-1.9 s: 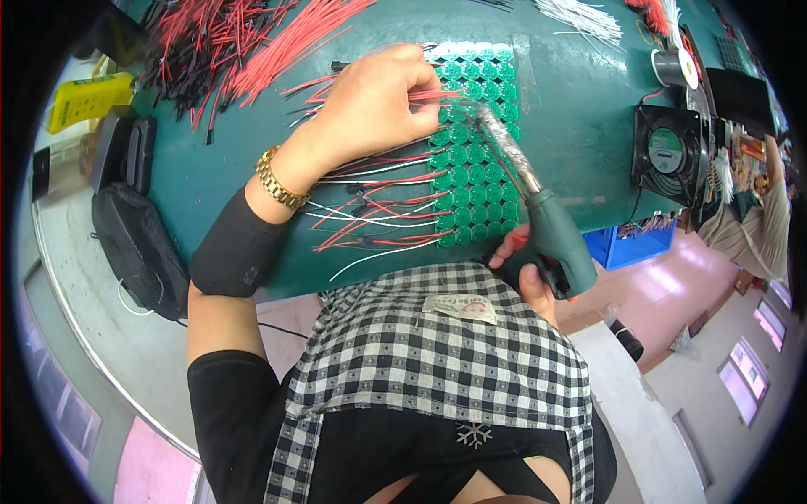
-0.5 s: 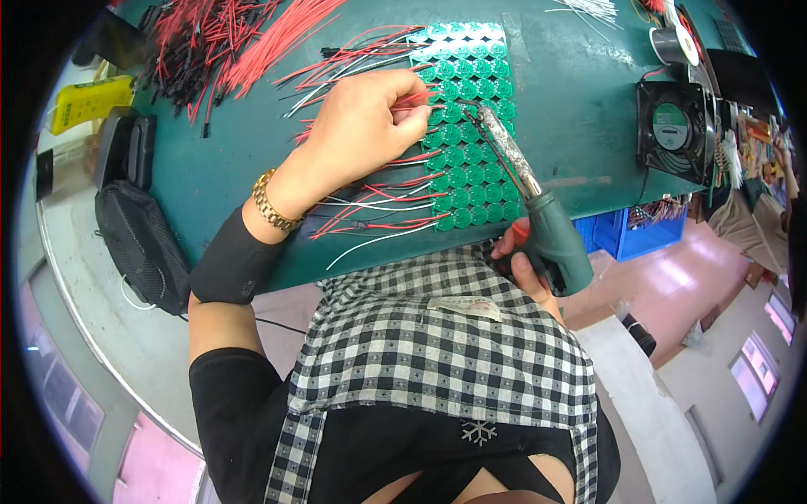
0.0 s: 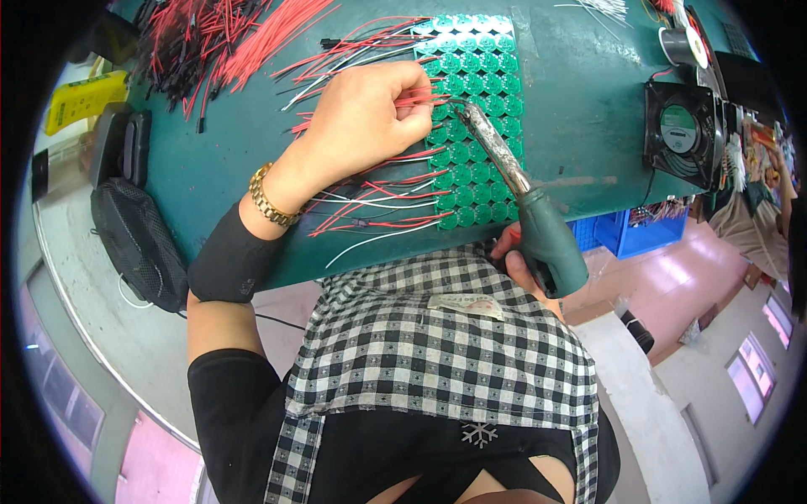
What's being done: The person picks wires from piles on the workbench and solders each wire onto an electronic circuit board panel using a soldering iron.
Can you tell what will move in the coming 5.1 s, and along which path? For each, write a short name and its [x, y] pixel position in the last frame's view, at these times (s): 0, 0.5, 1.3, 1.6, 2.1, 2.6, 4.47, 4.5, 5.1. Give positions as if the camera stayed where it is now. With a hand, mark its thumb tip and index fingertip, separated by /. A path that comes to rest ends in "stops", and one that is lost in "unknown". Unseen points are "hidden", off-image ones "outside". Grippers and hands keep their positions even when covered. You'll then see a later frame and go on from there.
green soldering gun: [535, 207] [535, 212] [527, 206] [552, 213] [563, 194] [541, 246] [545, 245] [546, 245] [538, 243]
small bunch of red wires: [416, 100] [413, 101] [415, 100] [412, 101] [410, 72] [425, 129] [435, 128] stops
left hand: [422, 108]/[416, 100] [417, 108]/[411, 100] [419, 107]/[412, 98] [414, 108]/[409, 100] [410, 81]/[406, 71] [425, 138]/[421, 127] [436, 143]/[435, 136] stops
right hand: [504, 253]/[507, 242] [497, 254]/[500, 242] [494, 249]/[496, 237] [510, 258]/[523, 212] [528, 257]/[532, 207] [502, 279]/[507, 254] [513, 293]/[520, 249] stops

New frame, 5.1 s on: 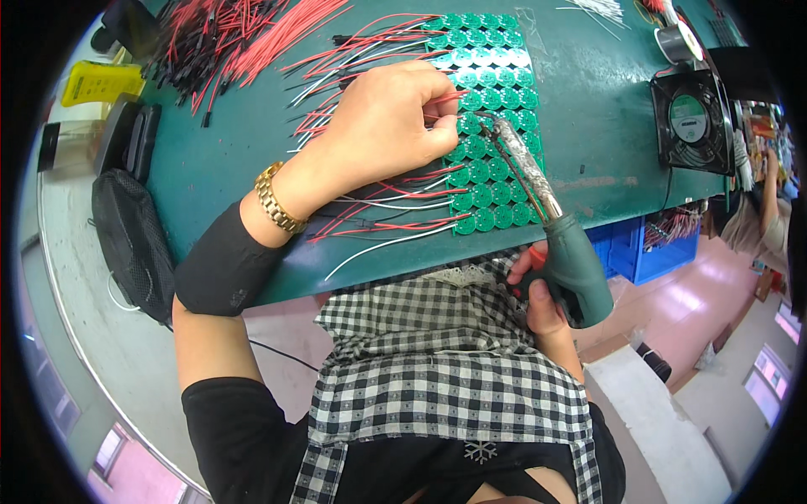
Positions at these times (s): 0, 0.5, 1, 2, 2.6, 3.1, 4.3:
green soldering gun: [559, 231] [565, 238] [585, 262] [557, 248] [568, 248] [564, 274] [559, 272]
small bunch of red wires: [441, 101] [439, 101] [459, 94] [445, 127] [444, 128] [442, 129] [454, 162]
left hand: [442, 118]/[439, 110] [440, 117]/[438, 109] [459, 106]/[464, 85] [449, 141]/[444, 132] unknown
right hand: [531, 287]/[532, 243] [538, 295]/[540, 246] [551, 313]/[551, 276] [529, 297]/[530, 276] [531, 301]/[537, 263] [535, 322]/[538, 287] [524, 319]/[528, 288]

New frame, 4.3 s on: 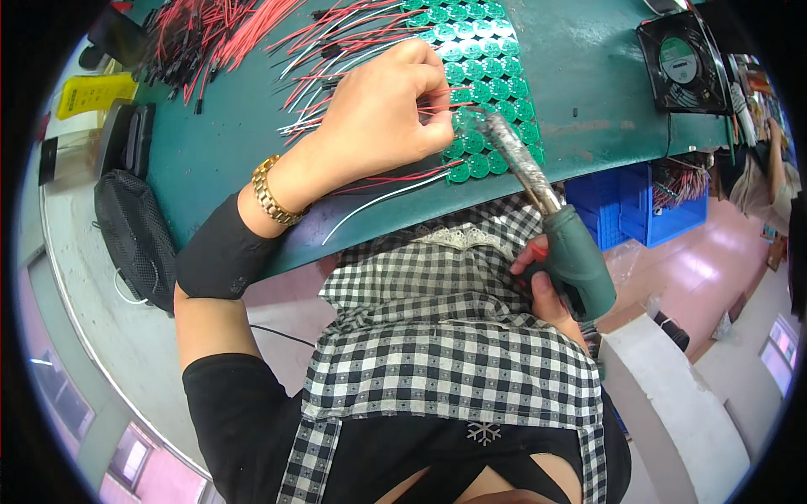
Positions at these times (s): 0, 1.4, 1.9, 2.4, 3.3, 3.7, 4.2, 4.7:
green soldering gun: [561, 223] [577, 237] [562, 234] [565, 233] [572, 235] [580, 228] [579, 249] [574, 248]
small bunch of red wires: [434, 110] [456, 127] [451, 131] [453, 130] [448, 126] [446, 124] [453, 149] [450, 149]
left hand: [438, 113]/[426, 108] [463, 125]/[458, 121] [458, 129]/[449, 124] [461, 128]/[449, 124] unknown
right hand: [526, 276]/[528, 241] [553, 281]/[558, 255] [541, 284]/[542, 266] [543, 281]/[548, 259] [561, 276]/[553, 253] [553, 281]/[551, 260] [563, 297]/[557, 275] [555, 297]/[552, 269]

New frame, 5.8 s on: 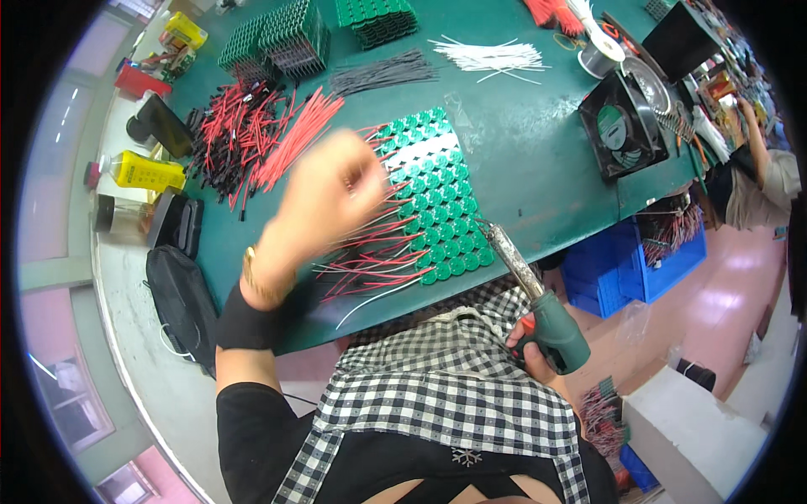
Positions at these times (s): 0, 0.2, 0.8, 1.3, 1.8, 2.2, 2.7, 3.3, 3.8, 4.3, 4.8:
green soldering gun: [543, 305] [547, 278] [625, 247] [635, 250] [624, 215] [626, 240] [593, 184] [462, 153] [446, 177] [465, 173] [478, 164]
small bunch of black wires: hidden hidden hidden hidden [354, 81] [352, 112] [340, 137] [338, 142] [337, 148] [341, 147] [348, 145]
left hand: [386, 181]/[381, 177] [397, 71]/[393, 68] [422, 27]/[433, 20] [373, 125]/[367, 121] [357, 84]/[343, 87] [356, 122]/[351, 117] [346, 133]/[341, 128] [344, 145]/[341, 139] [341, 150]/[338, 147] [345, 149]/[343, 144] [351, 147]/[349, 142]
right hand: [525, 349]/[524, 320] [535, 330]/[531, 297] [614, 296]/[604, 267] [617, 304]/[611, 274] [619, 274]/[606, 239] [620, 291]/[608, 255] [594, 246]/[576, 214] [451, 209]/[454, 186] [430, 230]/[445, 212] [439, 229]/[455, 206] [467, 213]/[471, 191]

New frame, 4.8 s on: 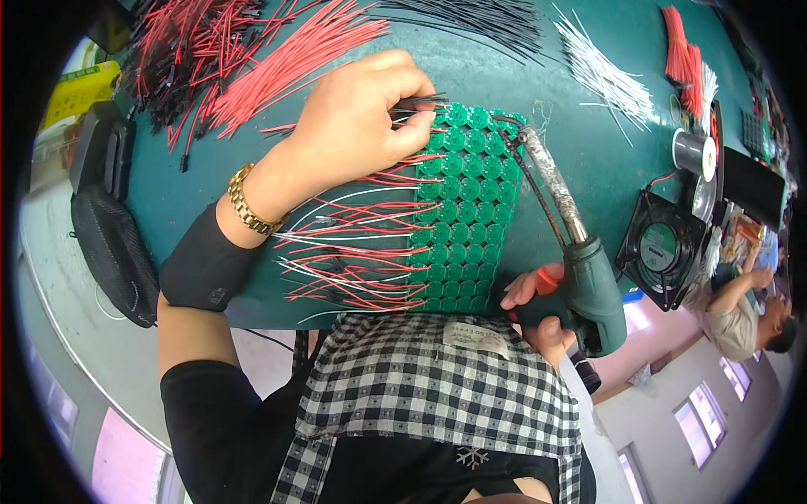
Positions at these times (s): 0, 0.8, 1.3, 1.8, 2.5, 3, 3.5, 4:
green soldering gun: [583, 252] [534, 250] [549, 256] [550, 284] [543, 274] [526, 271] [510, 270] [545, 294]
small bunch of black wires: [417, 105] [421, 134] [418, 134] [419, 146] [417, 172] [413, 168] stops
left hand: [421, 111]/[422, 102] [425, 136]/[423, 126] [420, 136]/[418, 126] [418, 149]/[418, 141] [428, 173]/[427, 167] [421, 167]/[416, 162] [413, 171]/[409, 164] [413, 172]/[409, 164]
right hand: [554, 328]/[549, 256] [508, 320]/[509, 267] [517, 325]/[521, 262] [515, 354]/[522, 285] [510, 337]/[518, 283] [497, 328]/[489, 307] [480, 324]/[479, 313] [502, 349]/[524, 294]

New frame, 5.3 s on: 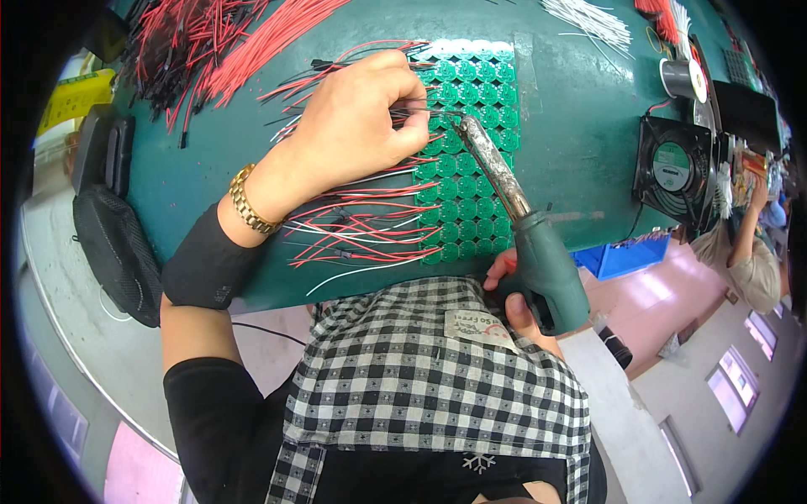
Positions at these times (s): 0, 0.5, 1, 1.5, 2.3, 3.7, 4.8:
green soldering gun: [531, 228] [534, 228] [565, 242] [541, 245] [532, 242] [539, 256] [542, 249]
small bunch of black wires: [407, 113] [409, 113] [409, 105] [390, 119] [400, 126] [381, 152] [390, 145]
left hand: [414, 116]/[408, 109] [408, 113]/[405, 106] [413, 105]/[411, 98] [400, 119]/[394, 114] [406, 128]/[395, 117] [393, 145]/[389, 138] [405, 139]/[396, 134]
right hand: [503, 295]/[501, 259] [511, 302]/[500, 258] [522, 301]/[522, 262] [501, 297]/[503, 265] [496, 291]/[499, 274] [508, 316]/[510, 264] [509, 304]/[508, 265]

